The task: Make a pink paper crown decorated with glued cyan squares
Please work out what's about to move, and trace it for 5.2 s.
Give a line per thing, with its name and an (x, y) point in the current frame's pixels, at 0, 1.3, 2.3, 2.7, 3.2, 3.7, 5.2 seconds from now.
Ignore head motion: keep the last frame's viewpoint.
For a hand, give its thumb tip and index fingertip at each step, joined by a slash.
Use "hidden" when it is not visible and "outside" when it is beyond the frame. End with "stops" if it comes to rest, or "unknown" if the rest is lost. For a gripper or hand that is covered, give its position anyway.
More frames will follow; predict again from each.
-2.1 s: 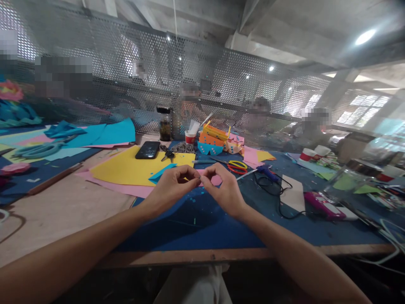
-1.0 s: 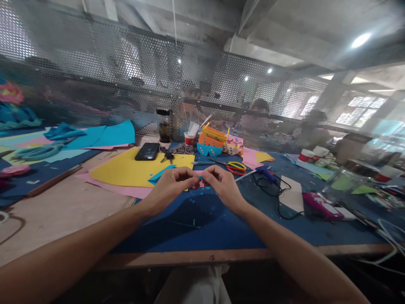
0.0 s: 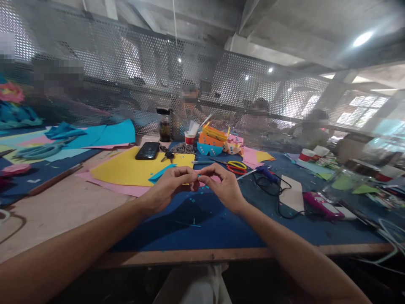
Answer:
red and yellow handled scissors: (229, 166) (229, 166) (230, 166) (230, 165) (231, 166) (244, 153) (217, 173)
right hand: (200, 177)/(199, 175) (203, 176)/(203, 180) (218, 157)/(215, 158) (233, 164)/(233, 162) (233, 167)/(233, 163) (238, 157)/(242, 159) (201, 185)/(208, 181)

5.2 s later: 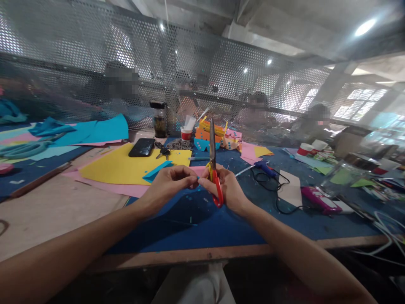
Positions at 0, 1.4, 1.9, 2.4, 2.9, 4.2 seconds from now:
small cyan paper piece: (198, 179) (185, 165) (181, 164) (183, 164) hidden hidden
red and yellow handled scissors: (214, 171) (205, 182) (205, 184) stops
left hand: (199, 178)/(196, 182) (183, 162)/(182, 166) stops
right hand: (197, 183)/(204, 178) (201, 189)/(210, 189) (202, 189)/(209, 188) (204, 190)/(208, 188) (205, 191)/(208, 186) (207, 195)/(209, 190)

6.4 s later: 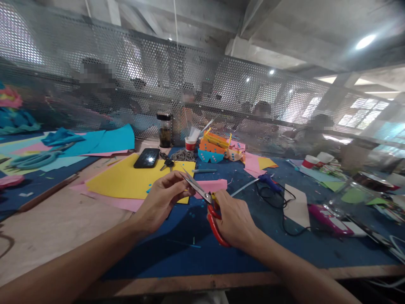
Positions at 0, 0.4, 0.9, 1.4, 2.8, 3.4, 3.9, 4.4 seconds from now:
red and yellow handled scissors: (211, 203) (211, 203) (211, 203) (211, 203) (239, 180) (240, 191) stops
left hand: (191, 181)/(189, 182) (191, 182)/(188, 183) (191, 182)/(189, 183) (191, 182)/(189, 183) (195, 185)/(193, 187) (202, 193)/(200, 196) stops
right hand: (213, 211)/(215, 206) (213, 210)/(214, 207) (214, 211)/(214, 207) (215, 210)/(215, 207) (240, 182)/(245, 180) (206, 189)/(204, 187) (205, 194)/(204, 195) (202, 191)/(204, 191)

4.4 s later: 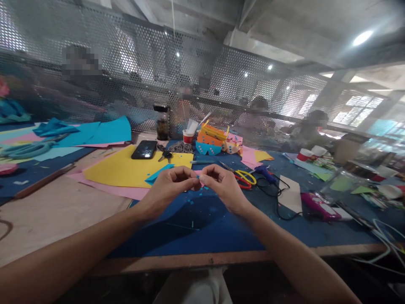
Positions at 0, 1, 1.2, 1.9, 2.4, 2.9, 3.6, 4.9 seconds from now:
small cyan paper piece: (200, 178) (200, 179) (199, 179) (200, 179) (201, 186) (202, 181) (198, 178) (194, 174)
red and yellow handled scissors: (237, 177) (237, 177) (237, 177) (237, 177) (237, 177) (237, 177) (233, 174) (235, 163)
right hand: (200, 177)/(202, 178) (201, 176)/(200, 180) (200, 178)/(201, 180) (201, 176)/(202, 180) (201, 182)/(202, 183) (203, 178)/(203, 182) (230, 169)/(231, 168) (227, 175)/(228, 175)

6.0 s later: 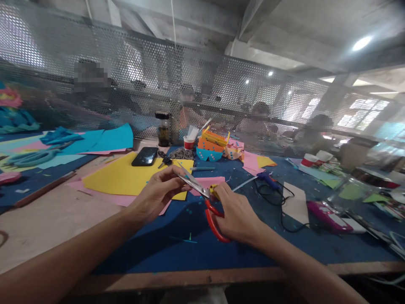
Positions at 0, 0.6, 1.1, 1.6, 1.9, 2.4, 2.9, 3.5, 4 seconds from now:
small cyan paper piece: (187, 177) (188, 178) (191, 180) (198, 196) (200, 197) (201, 197) (191, 182) (184, 177) (185, 177)
red and yellow handled scissors: (208, 198) (209, 199) (213, 193) (213, 185) (214, 186) (218, 184) (210, 192) (205, 196) (207, 197)
left hand: (188, 179)/(184, 178) (189, 181)/(185, 180) (192, 184)/(188, 184) (201, 197)/(197, 197) (203, 200)/(198, 201) (201, 198)/(199, 203) (193, 183)/(189, 187) (185, 178)/(183, 176) (186, 178)/(183, 177)
right hand: (213, 211)/(213, 200) (213, 211)/(214, 203) (209, 203)/(213, 201) (198, 199)/(205, 193) (200, 198)/(206, 196) (202, 198)/(209, 195) (206, 200)/(210, 194) (205, 205)/(209, 197) (207, 205)/(210, 198)

